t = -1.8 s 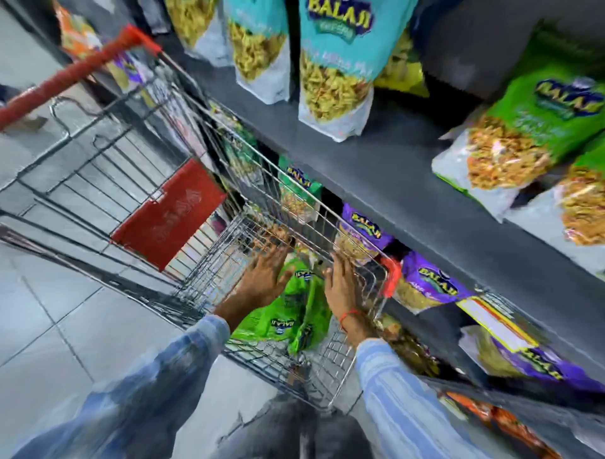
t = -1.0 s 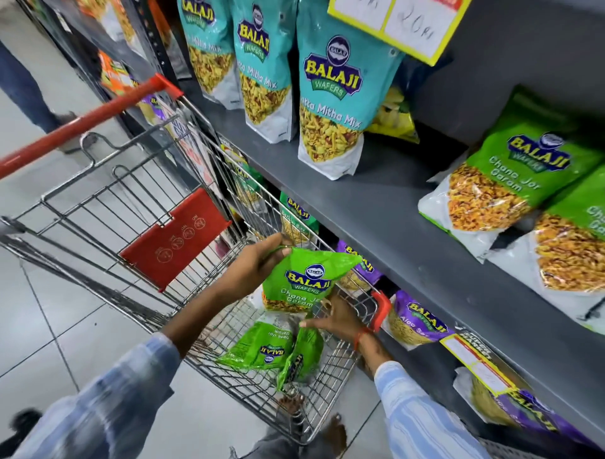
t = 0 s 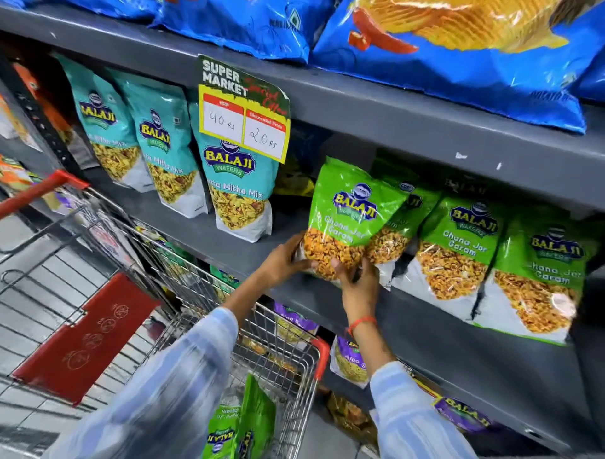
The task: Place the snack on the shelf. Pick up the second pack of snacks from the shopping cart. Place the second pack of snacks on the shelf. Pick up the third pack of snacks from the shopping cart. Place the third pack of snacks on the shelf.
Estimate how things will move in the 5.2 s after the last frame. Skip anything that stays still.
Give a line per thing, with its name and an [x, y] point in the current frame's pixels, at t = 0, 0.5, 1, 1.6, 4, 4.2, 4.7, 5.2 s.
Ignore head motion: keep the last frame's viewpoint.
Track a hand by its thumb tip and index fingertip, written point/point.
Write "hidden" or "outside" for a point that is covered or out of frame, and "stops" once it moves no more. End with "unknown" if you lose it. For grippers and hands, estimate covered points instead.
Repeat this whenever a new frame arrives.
green Balaji Chana Jor Garam snack pack: [346, 220] [335, 225] stops
green Balaji Chana Jor Garam snack pack: [255, 421] [255, 421] [258, 415] [268, 339] [413, 255] stops
green Balaji Chana Jor Garam snack pack: [221, 431] [221, 431] [221, 431] [221, 431] [202, 427] [213, 404] [253, 345] [364, 320]
left hand: [314, 265]/[306, 234] [245, 326]/[240, 304] [244, 403]/[256, 396] [251, 348]/[260, 336] [174, 434]/[174, 440] [170, 413]/[183, 411] [230, 345]/[228, 340] [321, 300]/[316, 306]
right hand: [330, 257]/[353, 257] [267, 349]/[280, 332] [244, 444]/[262, 435] [285, 321]/[291, 332] [235, 433]/[225, 427] [240, 395]/[240, 379] [288, 321]/[284, 319] [349, 375]/[375, 341]

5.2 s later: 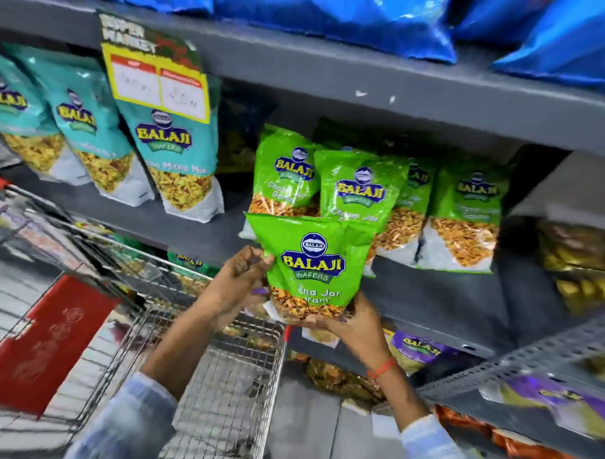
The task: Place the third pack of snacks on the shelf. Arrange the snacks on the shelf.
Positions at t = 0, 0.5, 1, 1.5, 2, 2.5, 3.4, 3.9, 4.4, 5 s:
green Balaji Chana Jor Garam snack pack: [359, 197] [359, 197] [359, 197] [359, 197] [359, 197] [359, 197] [359, 197] [359, 197] [380, 231] [393, 243]
green Balaji Chana Jor Garam snack pack: [310, 268] [439, 240] [438, 236] [453, 251] [457, 256] [445, 248] [483, 235] [490, 240] stops
left hand: [273, 260]/[268, 266] [385, 267]/[387, 234] [397, 232]/[389, 208] [438, 199]/[439, 187] [532, 210]/[520, 205] [428, 298]/[402, 253] [459, 278]/[441, 244] [362, 243]/[333, 212] [348, 240]/[341, 221] [386, 193]/[386, 182]
right hand: [306, 323]/[327, 290] [426, 277]/[441, 256] [416, 294]/[434, 264] [415, 303]/[441, 273] [427, 306]/[449, 273] [434, 306]/[460, 277] [478, 300]/[512, 271] [404, 259]/[429, 233] [367, 277]/[395, 247] [373, 287]/[403, 255]

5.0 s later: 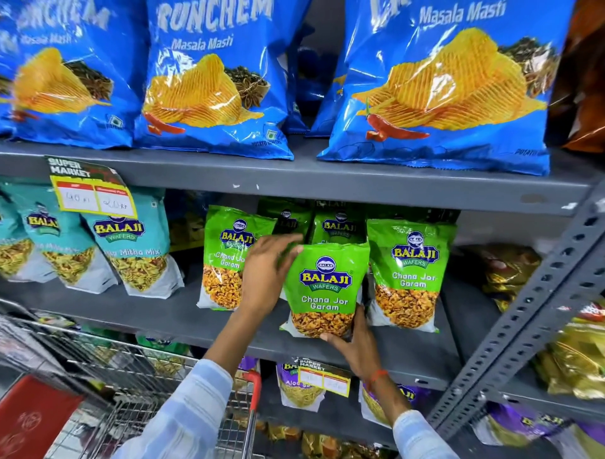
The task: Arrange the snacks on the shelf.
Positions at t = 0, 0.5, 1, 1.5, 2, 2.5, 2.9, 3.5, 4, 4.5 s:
green Balaji Chana Jor Garam snack pack: [228, 257] [228, 257] [228, 257] [228, 257] [228, 257] [238, 259] [244, 279] [242, 286] [252, 265] [254, 261]
green Balaji Chana Jor Garam snack pack: [324, 290] [332, 295] [330, 274] stops
left hand: [300, 249]/[302, 239] [356, 244]/[354, 243] [315, 302]/[297, 280] [305, 299]/[299, 278] [284, 291]/[269, 266] [212, 283]/[207, 276] [232, 267]/[221, 238] [248, 237]/[248, 232] [233, 295]/[230, 278] [245, 296]/[228, 279]
right hand: [320, 335]/[345, 299] [322, 337]/[346, 301] [326, 318]/[348, 295] [327, 306]/[353, 293] [320, 304]/[348, 280] [233, 314]/[254, 286] [247, 334]/[266, 307] [253, 335]/[269, 306] [258, 318]/[273, 300] [258, 315]/[275, 294]

